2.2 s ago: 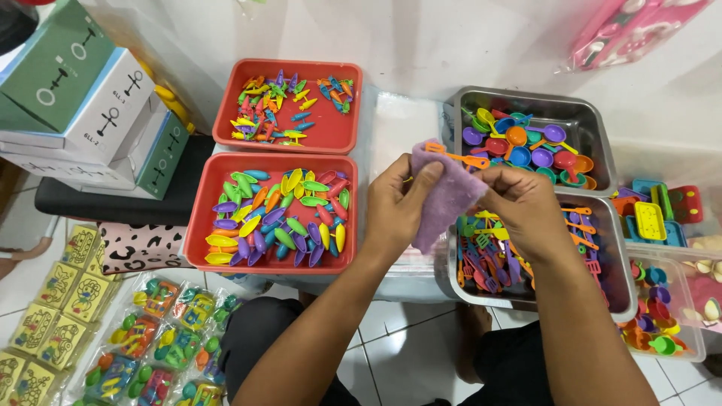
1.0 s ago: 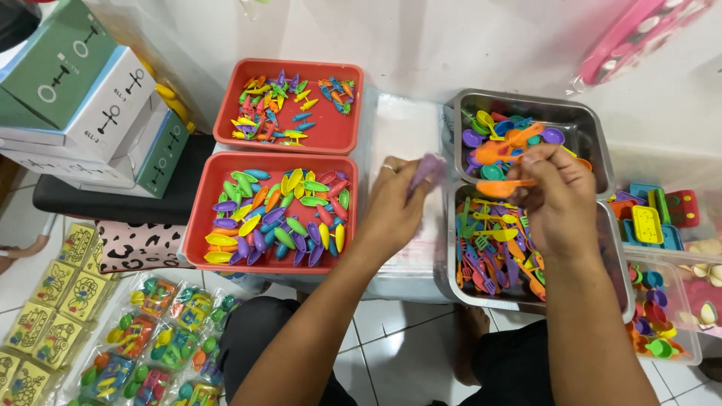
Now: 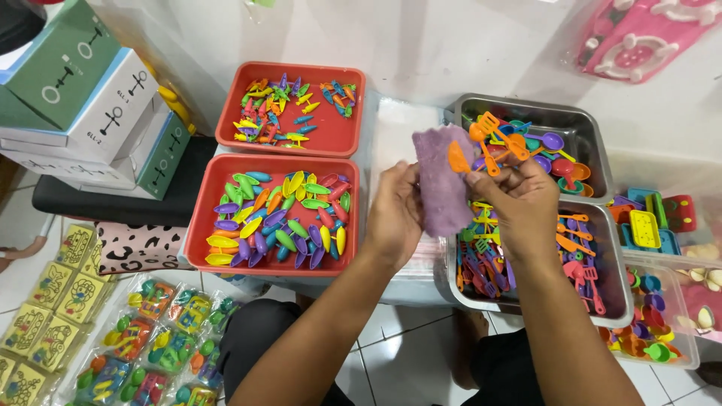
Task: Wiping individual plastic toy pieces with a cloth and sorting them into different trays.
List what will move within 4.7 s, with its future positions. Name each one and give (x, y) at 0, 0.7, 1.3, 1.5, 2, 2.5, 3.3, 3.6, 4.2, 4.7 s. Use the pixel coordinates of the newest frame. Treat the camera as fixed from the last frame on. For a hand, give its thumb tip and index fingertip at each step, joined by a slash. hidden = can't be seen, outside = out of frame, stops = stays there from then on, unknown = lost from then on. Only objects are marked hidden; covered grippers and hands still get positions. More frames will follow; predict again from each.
purple cloth: (442, 180) (458, 189) (444, 193) (454, 194) (436, 180) (414, 167) (444, 186) (356, 145) (403, 152) (491, 156)
bunch of orange toy utensils: (483, 144) (483, 148) (488, 157) (503, 170) (476, 179) (498, 155) (475, 160) (473, 160) (426, 166) (391, 170)
left hand: (412, 158)/(434, 167) (451, 174)/(450, 169) (449, 189)/(446, 166) (447, 180)/(451, 168) (418, 164)/(440, 165) (405, 162)/(415, 157) (434, 174)/(444, 179) (329, 124)/(360, 118) (403, 156)/(399, 166) (458, 228)/(482, 187)
right hand: (472, 178)/(492, 163) (467, 187)/(501, 152) (477, 181)/(474, 167) (488, 173)/(483, 164) (492, 166)/(495, 156) (523, 164)/(525, 152) (494, 165)/(497, 152) (496, 174)/(497, 158) (457, 174)/(459, 168) (498, 160)/(495, 158)

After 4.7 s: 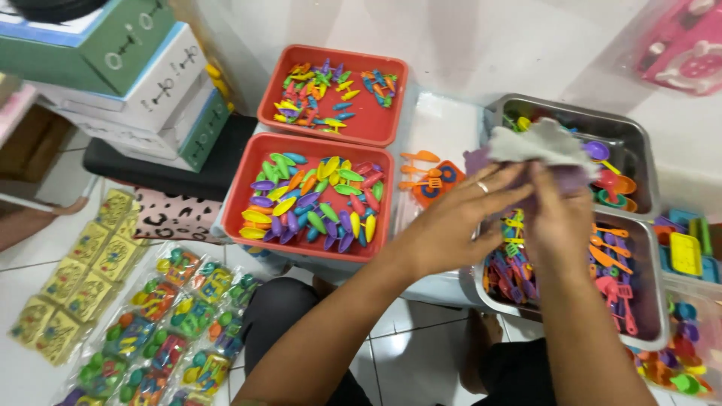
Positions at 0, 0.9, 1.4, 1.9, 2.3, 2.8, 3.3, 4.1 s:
purple cloth: (536, 158) (565, 173) (588, 173) (532, 165) (503, 169) (520, 178) (516, 184) (511, 168)
small blue toy piece: hidden hidden (394, 83) (442, 127) (486, 166) hidden hidden (504, 159)
left hand: (493, 228)/(524, 188) (333, 105)/(324, 91) (396, 91)/(390, 75) (497, 179)/(494, 162) (502, 175)/(500, 170) (497, 194)/(512, 172) (500, 196)/(506, 180) (502, 174)/(497, 152)
right hand: (542, 162)/(538, 161) (581, 170)/(580, 157) (601, 165)/(599, 159) (540, 184)/(527, 146) (516, 186)/(517, 164) (520, 184)/(517, 184) (525, 183)/(520, 188) (514, 176)/(520, 158)

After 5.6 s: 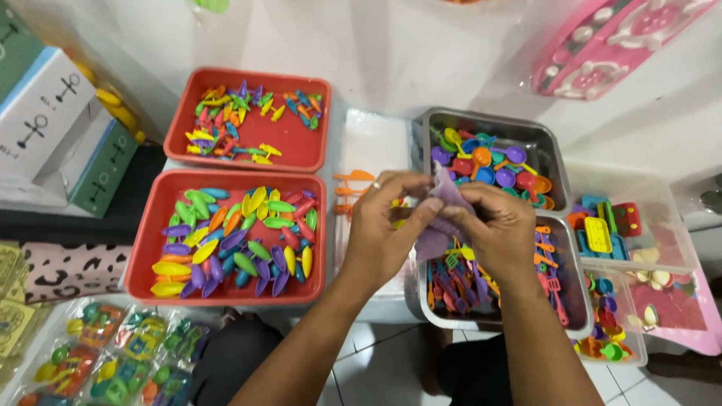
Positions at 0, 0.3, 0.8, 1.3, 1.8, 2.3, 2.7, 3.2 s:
purple cloth: (443, 209) (432, 212) (492, 180) (547, 186) (554, 202) (499, 194) (458, 196) (448, 189)
small blue toy piece: hidden (421, 178) (375, 188) (361, 169) stops
left hand: (434, 208)/(432, 185) (416, 199)/(414, 181) (381, 197)/(381, 178) (394, 238)/(377, 201) (361, 196)/(360, 176) (203, 225)/(203, 207) (212, 223)/(195, 201) (224, 213)/(209, 197)
right hand: (439, 215)/(445, 210) (439, 209)/(440, 204) (561, 167)/(493, 149) (571, 178)/(548, 162) (573, 196)/(559, 179) (529, 184)/(507, 162) (483, 186)/(473, 161) (470, 179)/(463, 155)

